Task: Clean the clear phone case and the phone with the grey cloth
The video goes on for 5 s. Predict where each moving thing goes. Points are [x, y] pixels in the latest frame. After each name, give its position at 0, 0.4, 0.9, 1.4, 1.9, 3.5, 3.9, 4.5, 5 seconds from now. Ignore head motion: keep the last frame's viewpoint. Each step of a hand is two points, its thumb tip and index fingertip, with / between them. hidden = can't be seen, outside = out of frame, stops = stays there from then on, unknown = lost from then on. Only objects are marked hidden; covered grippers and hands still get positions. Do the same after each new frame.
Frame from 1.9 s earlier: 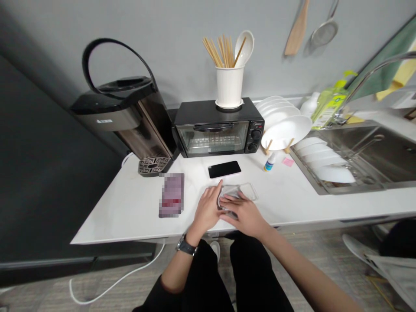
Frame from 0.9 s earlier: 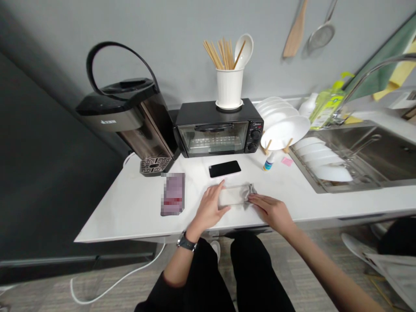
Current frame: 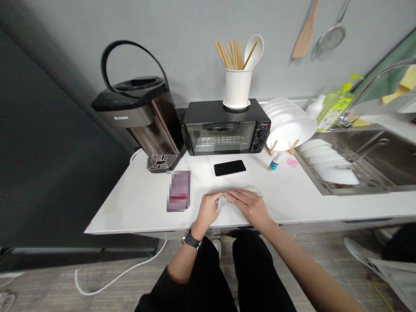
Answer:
clear phone case: [240, 194] [238, 191] [239, 189] [235, 188] [237, 177] [233, 181] [233, 183] [239, 186] [227, 171]
grey cloth: [228, 200] [231, 197] [245, 192] [235, 184] [236, 170] [237, 172] [237, 171] [239, 169] [235, 174]
left hand: [223, 203]/[230, 199] [225, 198]/[230, 200] [227, 196]/[231, 196] [229, 182]/[230, 178] [228, 158]/[234, 150] [224, 160]/[229, 151] [225, 161]/[227, 151] [232, 163]/[236, 155] [218, 156]/[217, 147]
right hand: [237, 201]/[225, 195] [242, 197]/[228, 190] [250, 192]/[238, 186] [238, 178]/[240, 186] [234, 163]/[235, 173] [235, 175]/[235, 177] [233, 173]/[234, 175] [236, 170]/[236, 173] [238, 178]/[233, 177]

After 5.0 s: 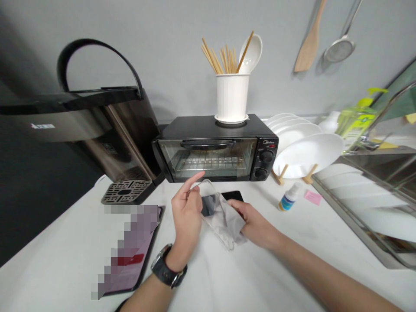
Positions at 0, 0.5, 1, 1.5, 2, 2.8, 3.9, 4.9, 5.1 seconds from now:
clear phone case: [214, 215] [239, 240] [220, 224] [215, 210] [246, 221] [226, 236] [237, 196] [223, 217] [225, 208]
grey cloth: [228, 218] [238, 208] [229, 216] [225, 213] [248, 194] [239, 194] [244, 194] [230, 214] [230, 216]
left hand: [201, 189]/[202, 173] [227, 199]/[232, 187] [213, 191]/[214, 174] [199, 185]/[196, 172] [242, 210]/[225, 175] [234, 199]/[249, 202] [212, 193]/[228, 178] [251, 237]/[225, 182] [246, 232]/[219, 178]
right hand: [234, 226]/[226, 223] [234, 208]/[231, 214] [239, 224]/[236, 228] [233, 221]/[228, 228] [243, 203]/[239, 202] [244, 199]/[237, 191] [243, 197]/[240, 199] [227, 214]/[227, 216] [225, 219]/[223, 216]

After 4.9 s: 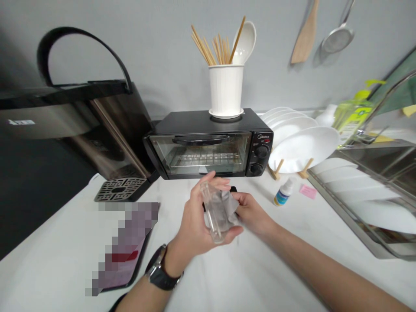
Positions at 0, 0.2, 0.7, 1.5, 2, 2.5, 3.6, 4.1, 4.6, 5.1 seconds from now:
clear phone case: [214, 212] [217, 204] [230, 226] [227, 233] [223, 229] [213, 214] [227, 233] [226, 234] [228, 227] [232, 237]
grey cloth: [224, 209] [224, 211] [232, 202] [237, 202] [231, 203] [221, 219] [234, 207] stops
left hand: [243, 232]/[216, 178] [238, 227]/[210, 173] [223, 196]/[224, 178] [234, 206]/[238, 184] [219, 196]/[229, 180] [206, 186]/[205, 167] [223, 192]/[236, 186] [223, 191]/[234, 183] [215, 189]/[222, 182] [221, 195]/[231, 190]
right hand: [221, 210]/[222, 212] [219, 214]/[217, 212] [221, 203]/[224, 210] [231, 203]/[225, 203] [221, 207]/[226, 215] [212, 229]/[217, 225] [223, 202]/[223, 206] [225, 204]/[224, 198] [223, 207]/[222, 202] [224, 200]/[224, 201]

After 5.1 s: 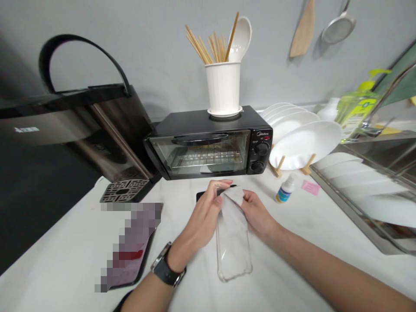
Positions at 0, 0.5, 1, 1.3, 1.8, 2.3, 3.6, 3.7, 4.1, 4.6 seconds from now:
clear phone case: [233, 236] [226, 238] [219, 241] [208, 245] [222, 204] [219, 214] [221, 206] [224, 209] [226, 223] [219, 216]
grey cloth: [234, 205] [229, 206] [230, 207] [227, 208] [231, 205] [228, 204] [240, 226] [239, 220] [231, 222] [227, 218]
left hand: [221, 194]/[232, 189] [220, 196]/[229, 182] [221, 198]/[229, 176] [221, 200]/[230, 173] [249, 240]/[213, 168] [245, 229]/[224, 184] [225, 202]/[237, 182] [224, 198]/[220, 168] [218, 192]/[230, 178] [209, 190]/[216, 172]
right hand: [224, 199]/[225, 200] [225, 203]/[221, 204] [221, 210]/[221, 202] [221, 208]/[225, 218] [224, 195]/[228, 205] [223, 203]/[227, 208] [224, 200]/[224, 209] [226, 201]/[223, 204] [223, 201]/[221, 202] [222, 208]/[222, 200]

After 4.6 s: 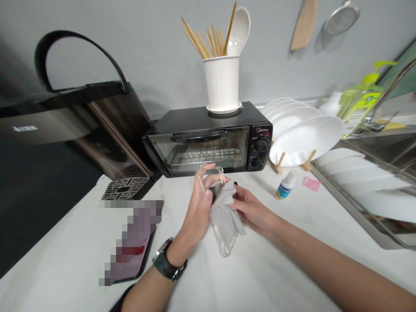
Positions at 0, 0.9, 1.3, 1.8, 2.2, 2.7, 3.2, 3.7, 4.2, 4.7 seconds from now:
clear phone case: [218, 212] [226, 230] [227, 228] [228, 230] [224, 221] [180, 210] [218, 239] [211, 245] [212, 256] [211, 270]
grey cloth: [226, 214] [231, 210] [232, 211] [232, 219] [228, 220] [243, 186] [239, 195] [203, 253] [203, 268] [222, 253]
left hand: [208, 187]/[215, 169] [225, 194]/[236, 183] [222, 193]/[233, 182] [218, 190]/[235, 185] [216, 187]/[236, 183] [151, 179]/[173, 154] [231, 268]/[206, 213] [208, 279]/[176, 231] [201, 276]/[182, 229] [205, 283]/[192, 238]
right hand: [221, 204]/[221, 196] [223, 199]/[227, 202] [225, 200]/[226, 199] [224, 195]/[224, 207] [224, 202]/[221, 205] [247, 172]/[230, 180] [239, 186]/[221, 185] outside/[189, 262] outside/[195, 265] [233, 267]/[216, 258]

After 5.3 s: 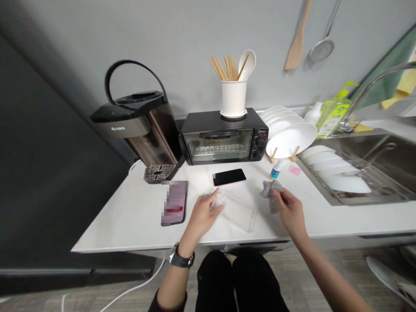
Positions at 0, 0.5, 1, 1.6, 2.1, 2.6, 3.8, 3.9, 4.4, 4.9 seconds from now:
clear phone case: [235, 211] [243, 213] [240, 208] [245, 210] [243, 212] [244, 216] [242, 212] stops
grey cloth: [270, 192] [238, 215] [239, 209] [239, 219] [235, 221] [232, 221] [234, 213] [241, 211] [268, 200] [266, 169]
lilac phone with black screen: [229, 177] [229, 177] [229, 177] [229, 177] [229, 177] [229, 177] [229, 177] [229, 177] [233, 176] [233, 169]
left hand: [221, 204]/[220, 187] [241, 239]/[227, 197] [242, 241]/[231, 192] [237, 236]/[233, 203] [233, 234]/[231, 200] [229, 234]/[231, 198] [230, 222]/[232, 196] [230, 223]/[231, 198] [235, 182]/[231, 170] [232, 164]/[237, 164]
right hand: [270, 191]/[271, 199] [233, 248]/[226, 219] [239, 230]/[233, 210] [238, 233]/[228, 220] [235, 248]/[232, 217] [234, 257]/[229, 221] [234, 235]/[228, 216] [244, 226]/[236, 217] [277, 191]/[267, 195] [277, 171]/[262, 170]

